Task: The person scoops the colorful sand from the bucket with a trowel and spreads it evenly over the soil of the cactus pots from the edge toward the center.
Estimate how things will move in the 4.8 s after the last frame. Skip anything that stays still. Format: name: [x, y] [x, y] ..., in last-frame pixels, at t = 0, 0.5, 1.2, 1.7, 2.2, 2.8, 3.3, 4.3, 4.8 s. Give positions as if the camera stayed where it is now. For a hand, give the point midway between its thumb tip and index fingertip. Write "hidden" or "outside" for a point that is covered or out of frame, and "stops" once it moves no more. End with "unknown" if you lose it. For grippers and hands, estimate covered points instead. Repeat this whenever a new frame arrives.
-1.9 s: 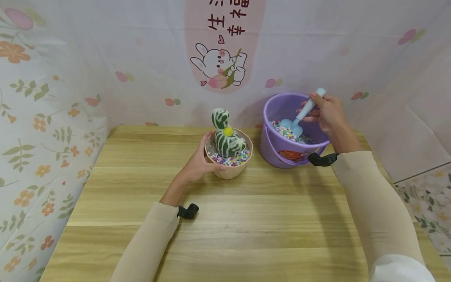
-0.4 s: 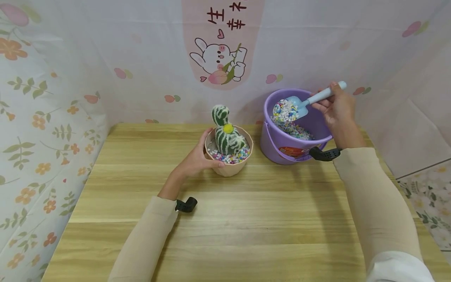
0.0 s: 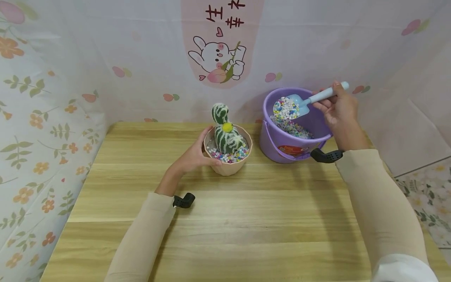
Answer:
light blue plastic trowel: [311, 100] [306, 102] [295, 111] [288, 114] [283, 114] [280, 114] stops
right hand: [339, 80] [334, 84] [324, 91] [314, 92] [308, 91] [303, 91] stops

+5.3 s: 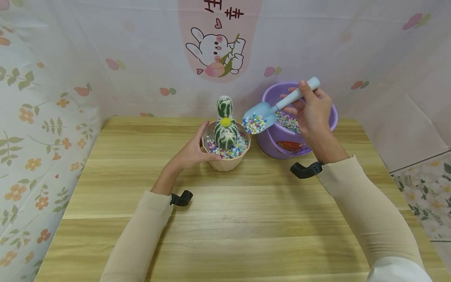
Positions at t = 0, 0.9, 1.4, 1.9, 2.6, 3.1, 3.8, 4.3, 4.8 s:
light blue plastic trowel: [280, 105] [280, 105] [279, 105] [279, 104] [270, 108] [271, 107] [299, 86] [318, 84] [327, 91]
right hand: [303, 82] [301, 81] [300, 81] [301, 80] [288, 86] [289, 85] [326, 61] [344, 59] [351, 65]

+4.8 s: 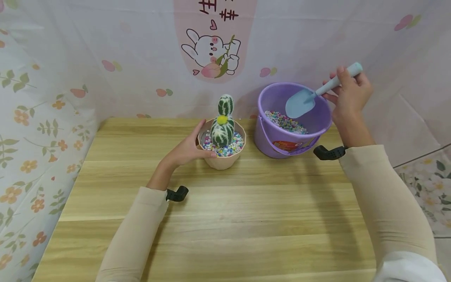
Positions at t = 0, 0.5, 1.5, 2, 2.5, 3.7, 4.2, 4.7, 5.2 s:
light blue plastic trowel: [321, 91] [320, 93] [313, 98] [308, 100] [303, 104] [302, 107] [301, 108] [302, 106] [304, 100]
right hand: [344, 65] [335, 71] [321, 80] [312, 84] [305, 89] [310, 86] [311, 85] [314, 83] [323, 79]

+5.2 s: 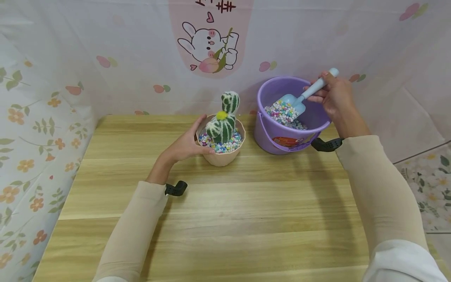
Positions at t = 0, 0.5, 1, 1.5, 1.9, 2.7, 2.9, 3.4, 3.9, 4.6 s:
light blue plastic trowel: [305, 96] [308, 91] [309, 92] [301, 97] [295, 103] [287, 111] [286, 112] [282, 119] [279, 123] [275, 133]
right hand: [324, 73] [335, 69] [340, 72] [331, 77] [327, 82] [319, 90] [319, 93] [315, 102] [310, 107] [303, 119]

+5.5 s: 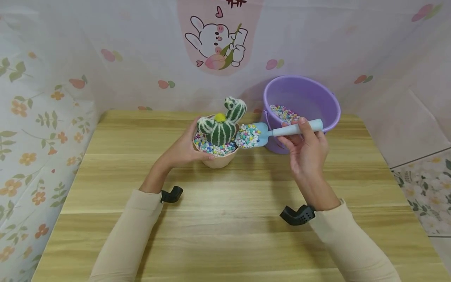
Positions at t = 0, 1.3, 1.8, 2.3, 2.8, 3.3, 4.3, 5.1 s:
light blue plastic trowel: [277, 132] [276, 126] [276, 125] [277, 122] [277, 120] [277, 119] [274, 116] [273, 111]
right hand: [304, 119] [302, 110] [303, 108] [303, 105] [303, 104] [302, 102] [295, 98] [294, 95]

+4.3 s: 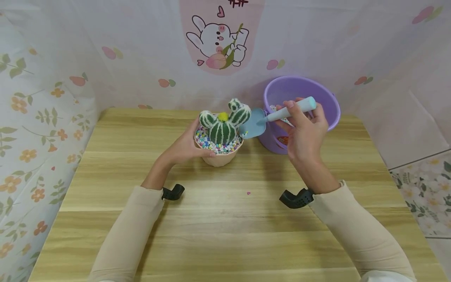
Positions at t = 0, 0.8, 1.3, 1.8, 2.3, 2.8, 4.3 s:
light blue plastic trowel: [274, 117] [274, 112] [305, 92] [331, 79] [327, 85] [314, 88] [290, 96]
right hand: [296, 100] [295, 96] [336, 73] [365, 57] [350, 62] [333, 67] [294, 86]

